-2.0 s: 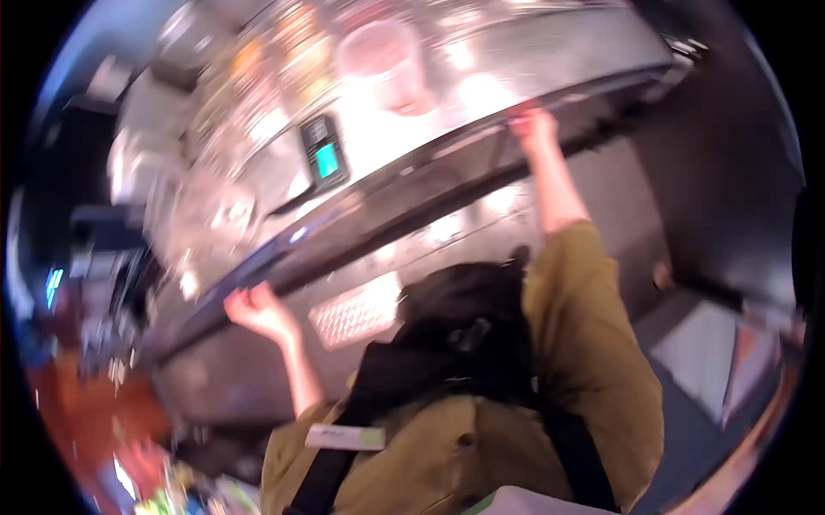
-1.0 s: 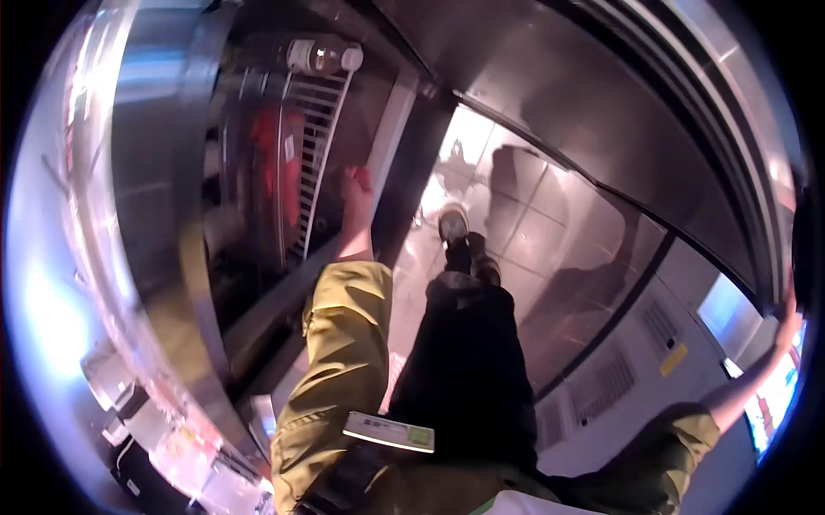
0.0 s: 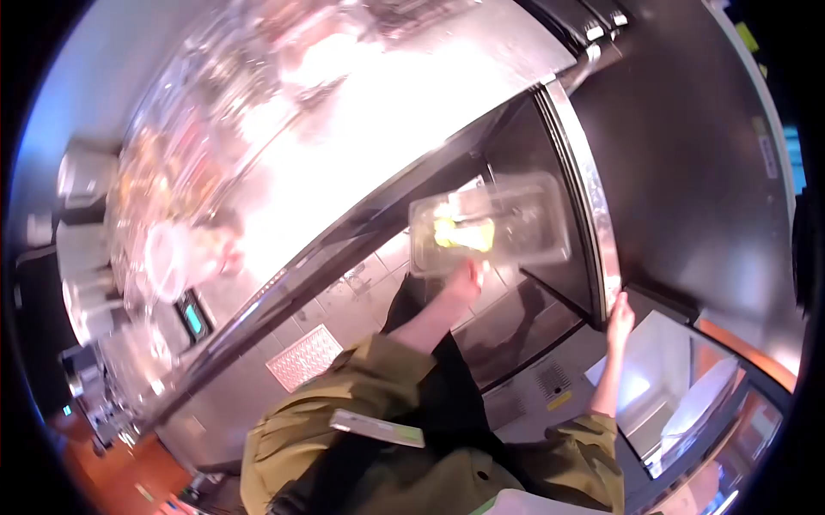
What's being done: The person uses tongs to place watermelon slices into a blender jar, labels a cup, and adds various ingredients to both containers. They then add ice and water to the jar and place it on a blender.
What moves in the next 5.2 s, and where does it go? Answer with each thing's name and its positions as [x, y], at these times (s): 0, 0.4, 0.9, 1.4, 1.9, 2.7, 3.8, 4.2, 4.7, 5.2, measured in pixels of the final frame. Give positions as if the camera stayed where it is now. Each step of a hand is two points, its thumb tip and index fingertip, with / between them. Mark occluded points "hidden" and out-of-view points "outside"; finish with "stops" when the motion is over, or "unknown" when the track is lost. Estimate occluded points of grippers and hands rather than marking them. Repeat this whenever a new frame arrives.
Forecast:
stainless steel fridge door: [567, 200] [464, 316] hidden hidden hidden hidden hidden hidden hidden hidden
clear rectangular plastic tub: [490, 225] [430, 247] [323, 175] [299, 166] [299, 166] [299, 166] hidden hidden hidden hidden
piping bag of green paste: [464, 234] [349, 287] [251, 246] [237, 209] [181, 328] [145, 455] [103, 406] stops
black long-handled measuring spoon: [470, 214] [347, 256] [238, 210] [238, 210] [260, 193] [91, 372] [107, 372] stops
left hand: [464, 254]/[466, 257] [362, 336]/[370, 336] [301, 245]/[302, 250] [232, 281]/[232, 275] [203, 312]/[192, 303] [150, 467]/[147, 447] [104, 409]/[101, 400] [110, 405]/[105, 395] [109, 406]/[107, 404] [106, 403]/[103, 401]
right hand: [622, 293]/[613, 313] [475, 308]/[467, 315] [278, 236]/[286, 206] [254, 203]/[256, 195] [268, 193]/[273, 178] [77, 359]/[76, 355] [98, 364]/[99, 359] [97, 366]/[101, 360] stops

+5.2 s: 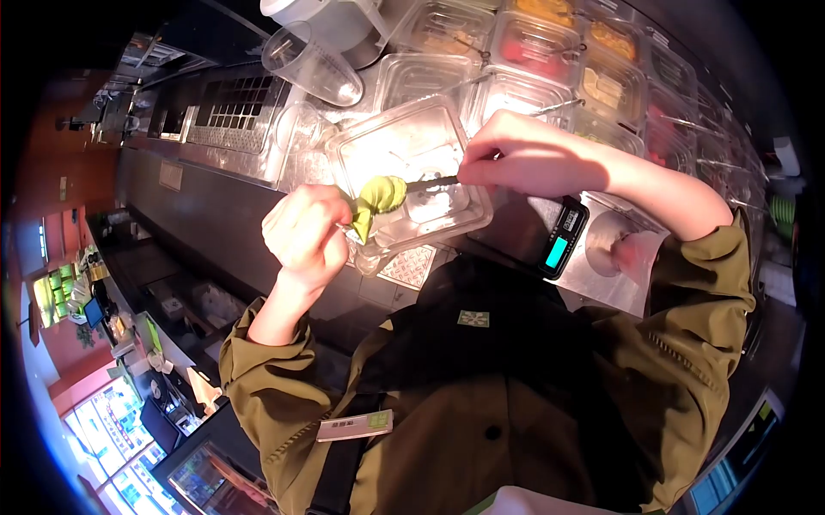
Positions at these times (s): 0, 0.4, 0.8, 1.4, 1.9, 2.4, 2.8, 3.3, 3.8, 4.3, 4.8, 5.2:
piping bag of green paste: [357, 216] [328, 217] [324, 224] [344, 208] [348, 214] [346, 210] [350, 200] [350, 195] [346, 213] [329, 281] [354, 267] [349, 269]
black long-handled measuring spoon: [428, 184] [434, 154] [432, 163] [429, 176] [431, 188] [432, 188] [436, 189] [432, 195] [439, 151] [403, 191] hidden hidden
left hand: [330, 213]/[340, 211] [345, 219]/[322, 201] [332, 214]/[312, 206] [333, 198]/[334, 183] [333, 216]/[336, 212] [358, 216]/[331, 214] [355, 203]/[339, 207] [353, 221]/[352, 207] [346, 237]/[350, 222] [320, 286]/[316, 245] [353, 278]/[333, 240] [349, 286]/[328, 245]
right hand: [468, 174]/[478, 182] [463, 159]/[473, 153] [420, 213]/[430, 204] [484, 174]/[475, 165] [482, 187]/[470, 177] [481, 185]/[472, 177] [487, 185]/[477, 181] [493, 201]/[491, 211] [503, 157]/[498, 167] [426, 200]/[435, 194] [443, 186]/[454, 179] [441, 186]/[446, 184]

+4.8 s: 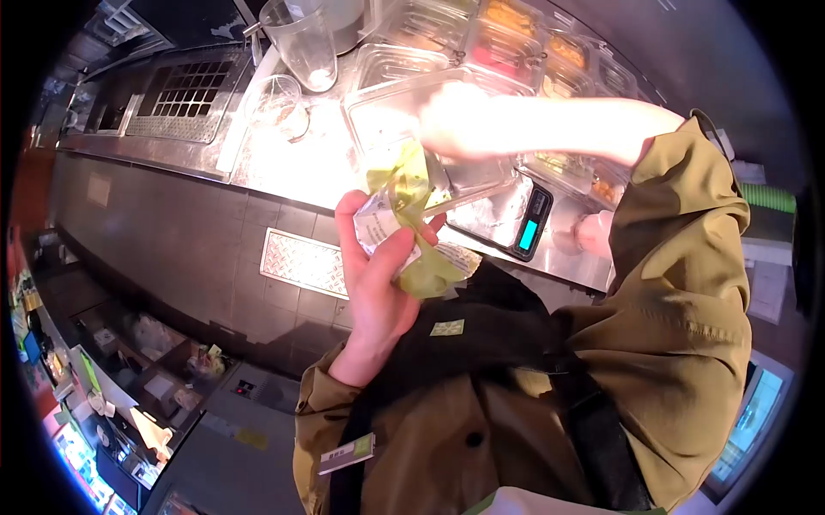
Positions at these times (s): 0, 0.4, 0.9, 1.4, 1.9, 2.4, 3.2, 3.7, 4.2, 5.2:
stainless steel fridge door: hidden hidden hidden hidden [542, 275] [542, 275] [626, 351] [618, 361] [597, 348] [603, 320]
clear rectangular plastic tub: hidden hidden hidden hidden [645, 281] [645, 281] [635, 314] [561, 310] [566, 249] hidden
piping bag of green paste: [404, 221] [398, 225] [392, 224] [400, 225] [521, 284] [660, 287] [630, 333] [557, 325] [564, 254] hidden
black long-handled measuring spoon: hidden hidden hidden [446, 141] [690, 298] [671, 304] [657, 344] [582, 317] hidden hidden
left hand: [408, 233]/[370, 194] [402, 243]/[364, 200] [395, 255]/[362, 192] [392, 255]/[395, 197] [528, 318]/[516, 230] [666, 284]/[668, 268] [644, 320]/[642, 322] [557, 311]/[557, 311] [559, 258]/[557, 258] [424, 292]/[392, 293]
right hand: [454, 157]/[461, 153] [455, 155]/[456, 155] [442, 151]/[445, 154] [482, 127]/[480, 126] [691, 328]/[689, 314] [657, 330]/[656, 324] [612, 359]/[608, 357] [620, 397]/[625, 396] [616, 406]/[620, 409] [587, 330]/[585, 325]

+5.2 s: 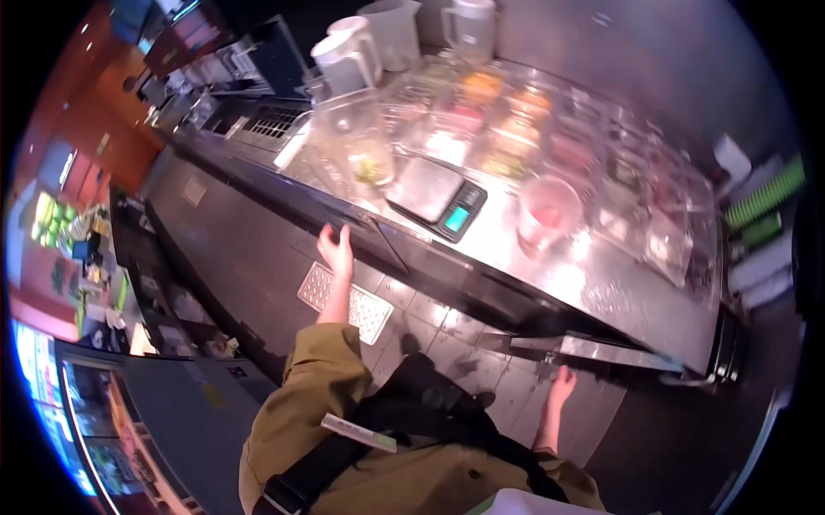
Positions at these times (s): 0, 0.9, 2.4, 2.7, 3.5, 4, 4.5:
clear blender jar: [353, 142] [233, 122] [278, 91] stops
metal spray nozzle with hose: hidden hidden [315, 91] [246, 92] [249, 122] [243, 113] [240, 113]
left hand: [350, 228]/[331, 228] [216, 144]/[213, 138] [239, 114]/[240, 110] [246, 112]/[252, 114] [275, 132]/[275, 134] [257, 122]/[261, 122] [246, 113]/[253, 111]
right hand: [562, 364]/[565, 365] [203, 91]/[202, 83] [307, 94]/[318, 95] [243, 95]/[248, 93] [243, 129]/[245, 131] [237, 121]/[245, 111] [237, 109]/[245, 110]

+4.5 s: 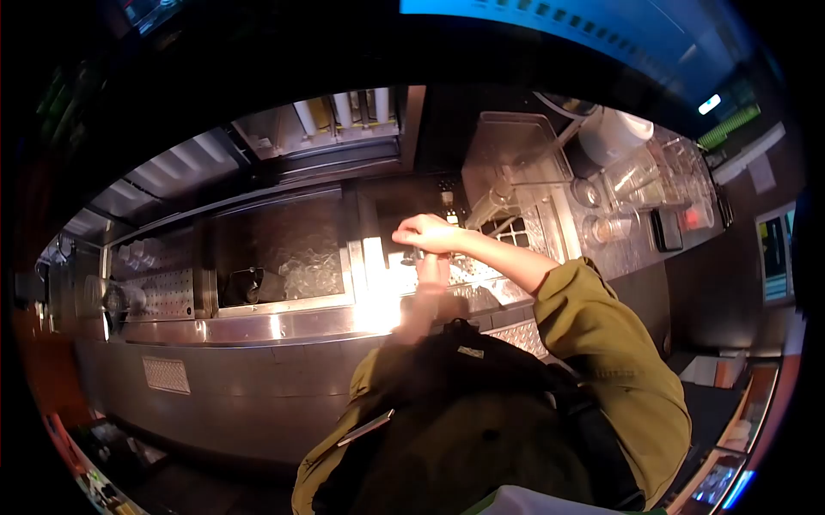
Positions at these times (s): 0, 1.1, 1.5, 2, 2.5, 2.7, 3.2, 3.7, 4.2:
metal spray nozzle with hose: [410, 239] [504, 270] [573, 201] hidden hidden hidden hidden hidden hidden
metal ice scoop: [254, 283] [254, 283] [254, 283] [250, 274] [280, 229] [273, 255] [260, 239] [559, 155] [364, 219]
left hand: [437, 233]/[430, 221] [487, 297]/[491, 279] [374, 361]/[376, 350] [326, 441]/[335, 440] [337, 446]/[343, 448] [328, 437]/[332, 438] [301, 399]/[305, 401] [332, 411]/[338, 415] [331, 423]/[347, 426]
right hand: [399, 236]/[403, 228] [512, 265]/[510, 261] [567, 221]/[568, 209] [257, 288]/[260, 285] [287, 232]/[291, 228] [283, 247]/[287, 244] [290, 240]/[291, 247] [591, 164]/[590, 178] [385, 211]/[404, 203]

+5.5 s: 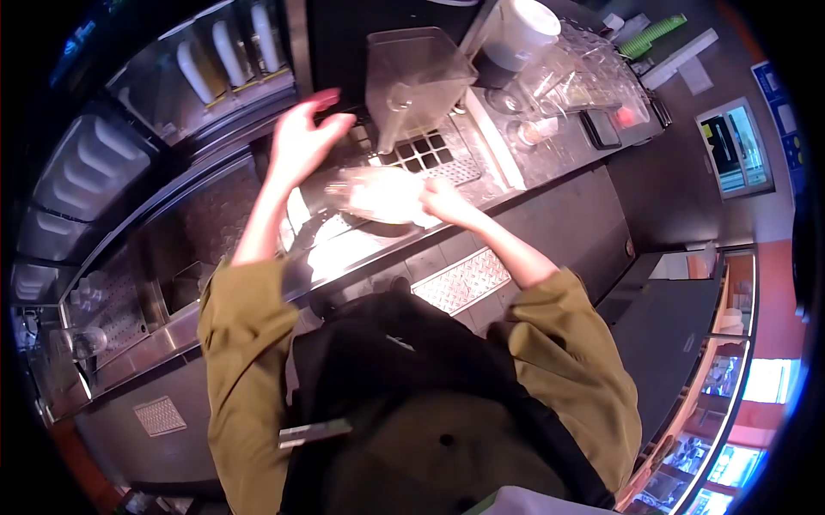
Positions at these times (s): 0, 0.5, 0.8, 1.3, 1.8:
clear blender jar: [412, 88] [428, 97] stops
metal ice scoop: [378, 196] [528, 184] [549, 140] [506, 74] [521, 77]
left hand: [340, 123]/[326, 101] [423, 109]/[407, 107] [404, 105]/[372, 96] [323, 122]/[316, 118] [312, 150]/[312, 146]
right hand: [419, 193]/[417, 199] [547, 190]/[541, 196] [564, 145]/[558, 156] [531, 68]/[534, 68] [537, 78]/[540, 80]

